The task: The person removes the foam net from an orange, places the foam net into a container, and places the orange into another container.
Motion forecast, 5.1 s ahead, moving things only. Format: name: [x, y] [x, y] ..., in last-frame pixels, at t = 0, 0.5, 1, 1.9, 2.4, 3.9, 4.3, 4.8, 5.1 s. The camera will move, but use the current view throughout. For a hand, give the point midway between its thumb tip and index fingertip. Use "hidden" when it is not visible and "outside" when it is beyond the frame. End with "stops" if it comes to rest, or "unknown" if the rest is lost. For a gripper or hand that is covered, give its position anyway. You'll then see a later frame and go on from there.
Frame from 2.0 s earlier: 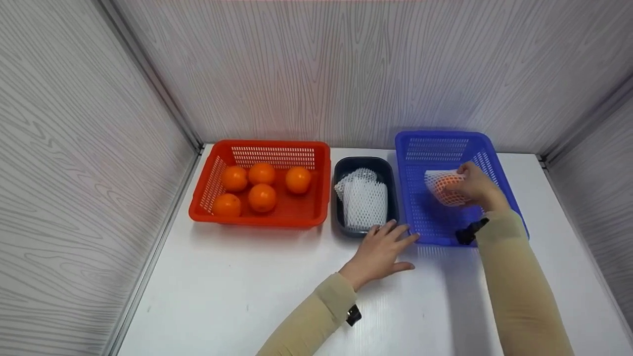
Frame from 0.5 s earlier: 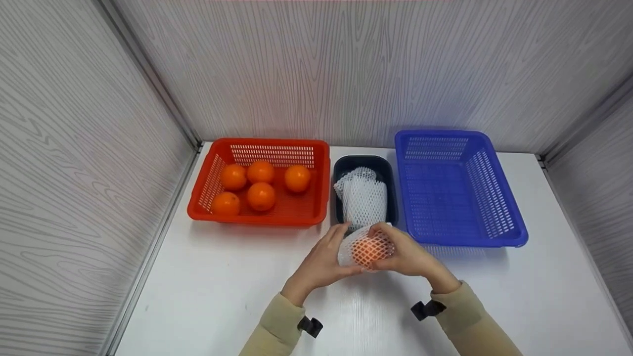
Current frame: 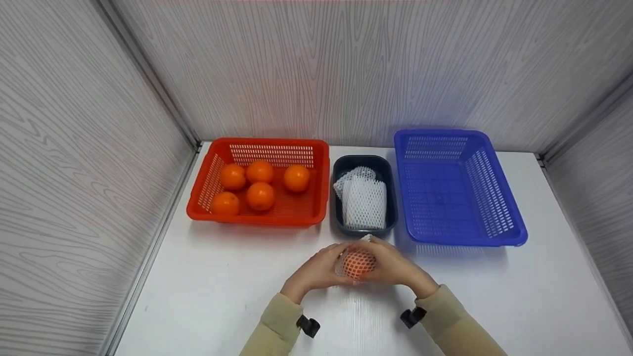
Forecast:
left hand: [351, 256] [345, 257] [340, 260] [349, 248] stops
right hand: [350, 258] [356, 248] [368, 246] [360, 250] [362, 246] [357, 247] [356, 242] [359, 248] [359, 243]

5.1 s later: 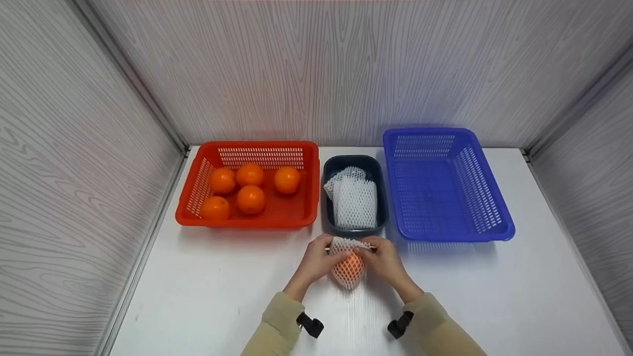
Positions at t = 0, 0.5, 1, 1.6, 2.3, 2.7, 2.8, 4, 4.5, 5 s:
white foam net: [348, 262] [349, 264] [350, 264] [351, 263] [351, 263] [352, 264] [352, 264] [352, 256] [353, 247] [355, 238]
right hand: [350, 243] [350, 250] [351, 244] [351, 250] [352, 242] [355, 244] [353, 249] [354, 249] [353, 238] [355, 223]

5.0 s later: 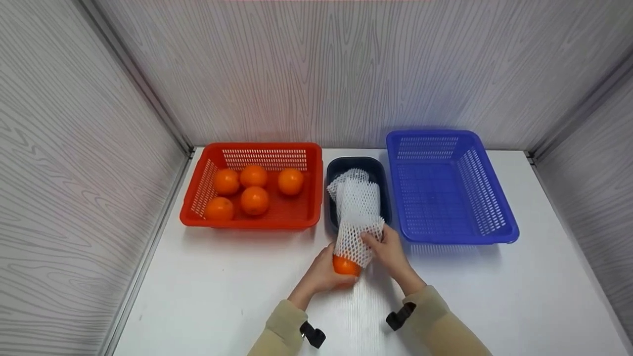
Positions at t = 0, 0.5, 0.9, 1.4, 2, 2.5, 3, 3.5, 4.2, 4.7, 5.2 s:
orange: [346, 264] [346, 266] [346, 266] [345, 266] [345, 267] [334, 256] [307, 231] [291, 208] [288, 186] [285, 194] [285, 203]
white foam net: [358, 239] [356, 204] stops
left hand: [345, 253] [347, 261] [347, 262] [347, 262] [346, 260] [335, 249] [308, 224] [291, 201] [287, 179] [285, 176] [284, 188]
right hand: [358, 225] [359, 192] [362, 185] [347, 202] [348, 201] [344, 204] [330, 210] [317, 210] stops

